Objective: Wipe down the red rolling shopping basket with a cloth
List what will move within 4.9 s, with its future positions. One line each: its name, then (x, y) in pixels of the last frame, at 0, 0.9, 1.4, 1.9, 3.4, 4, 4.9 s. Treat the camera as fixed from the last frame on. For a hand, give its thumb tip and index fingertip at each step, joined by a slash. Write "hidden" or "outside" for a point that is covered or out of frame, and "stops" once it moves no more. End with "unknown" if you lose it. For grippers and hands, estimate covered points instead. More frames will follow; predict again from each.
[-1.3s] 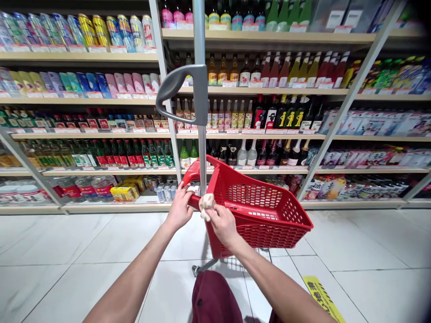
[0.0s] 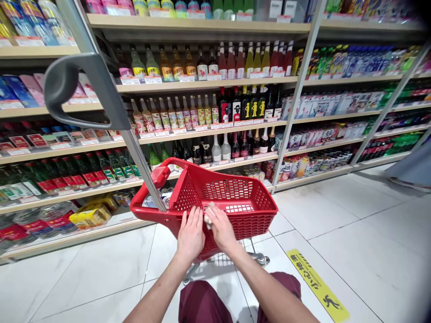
small white cloth: (209, 214) (229, 215) (259, 212) hidden (269, 211) (227, 214) (182, 211)
left hand: (198, 230)/(200, 211) (212, 234)/(214, 212) (211, 233)/(213, 212) (210, 232)/(212, 212) (212, 237)/(214, 215) (199, 233)/(200, 212) (168, 231)/(163, 210)
right hand: (222, 221)/(213, 211) (242, 221)/(234, 208) (262, 216)/(256, 205) unknown

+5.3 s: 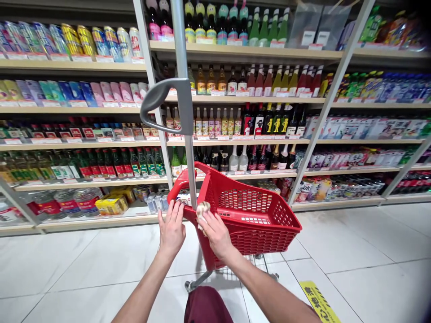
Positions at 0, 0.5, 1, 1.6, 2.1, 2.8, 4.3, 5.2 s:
small white cloth: (202, 212) (193, 218) (193, 153) (184, 163) (220, 209) (245, 214) (275, 220) (230, 215)
left hand: (180, 222)/(184, 203) (178, 223)/(184, 203) (182, 216)/(183, 197) (179, 220)/(183, 201) (205, 228)/(209, 208) (227, 231)/(229, 212) (232, 238)/(234, 217) (216, 231)/(217, 211)
right hand: (209, 225)/(199, 218) (202, 240)/(194, 232) (199, 174)/(189, 163) (195, 184)/(184, 179) (233, 219)/(224, 208) (258, 227)/(248, 214) (278, 235)/(268, 218) (243, 228)/(233, 215)

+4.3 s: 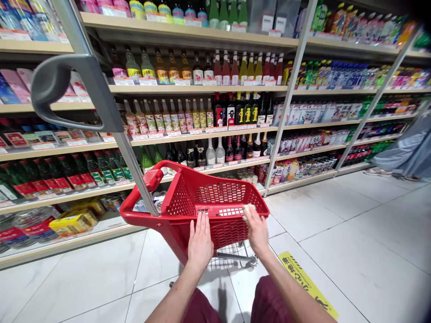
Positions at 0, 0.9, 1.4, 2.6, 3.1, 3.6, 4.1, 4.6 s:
red rolling shopping basket: (206, 213) (207, 217) (208, 218) (204, 221) (205, 222) (208, 221) (208, 217) (207, 214)
small white cloth: (248, 211) (203, 216) (198, 216) (111, 150) (132, 175) (176, 254) (176, 226) (211, 212)
left hand: (207, 239)/(208, 216) (189, 237)/(189, 215) (179, 240)/(180, 218) (131, 236)/(137, 214) (136, 238)/(141, 214) (137, 237)/(142, 213) (146, 233)/(143, 211) (186, 232)/(189, 212)
right hand: (252, 225)/(241, 210) (218, 226)/(207, 215) (211, 231)/(198, 217) (131, 185)/(116, 180) (147, 199)/(134, 199) (175, 260)/(170, 258) (180, 240)/(170, 233) (221, 222)/(211, 211)

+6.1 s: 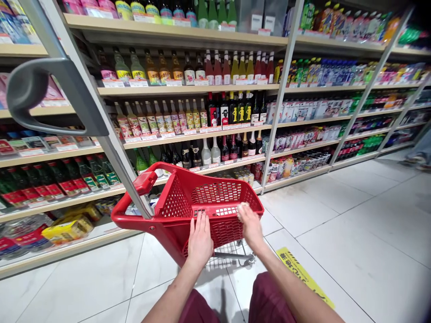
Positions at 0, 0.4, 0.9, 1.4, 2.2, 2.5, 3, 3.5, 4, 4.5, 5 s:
red rolling shopping basket: (201, 214) (202, 213) (202, 214) (208, 217) (209, 218) (208, 217) (207, 216) (207, 216) (209, 218) (206, 219) (203, 220)
small white cloth: (241, 210) (241, 209) (232, 211) (251, 212) (229, 215) (233, 215) (248, 211) (235, 213) (238, 213) (191, 217) (186, 247)
left hand: (207, 237)/(207, 216) (209, 237)/(209, 217) (206, 234)/(206, 214) (212, 239)/(213, 218) (202, 240)/(204, 218) (202, 240)/(205, 218) (203, 239)/(204, 216) (204, 238)/(205, 216) (184, 241)/(184, 218) (148, 235)/(144, 216) (143, 240)/(147, 216)
right hand: (250, 220)/(240, 208) (250, 220)/(240, 208) (244, 218)/(232, 208) (252, 221)/(241, 210) (236, 228)/(225, 214) (233, 226)/(223, 213) (256, 225)/(244, 210) (251, 225)/(239, 213) (236, 224)/(225, 210) (196, 227)/(186, 214) (188, 252)/(178, 247)

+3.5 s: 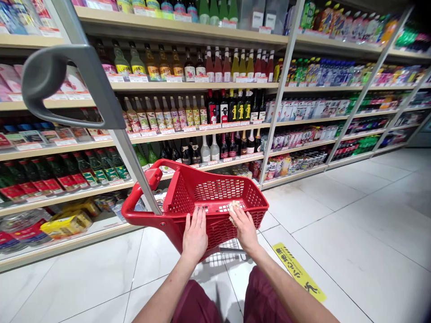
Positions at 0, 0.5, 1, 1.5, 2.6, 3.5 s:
small white cloth: (233, 208) (236, 208) (191, 211) (186, 239) (117, 148) (192, 210)
left hand: (203, 232)/(205, 211) (184, 233)/(185, 212) (149, 228)/(146, 209) (144, 233)/(148, 210) (142, 236)/(147, 212) (162, 217)/(156, 206)
right hand: (249, 220)/(237, 208) (234, 219)/(224, 206) (196, 221)/(186, 208) (188, 245)/(178, 239) (145, 181)/(123, 178) (201, 217)/(189, 210)

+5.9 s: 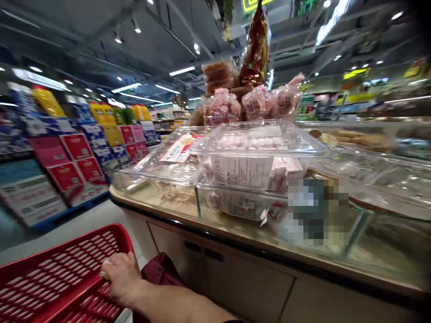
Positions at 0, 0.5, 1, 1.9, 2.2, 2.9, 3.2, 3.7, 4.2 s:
red rolling shopping basket: (64, 283) (90, 256) outside outside outside outside outside outside outside
small white cloth: (105, 269) (114, 261) (81, 288) outside outside outside (102, 272) (65, 298) (42, 317)
right hand: (100, 288)/(101, 278) (114, 274)/(113, 268) unknown

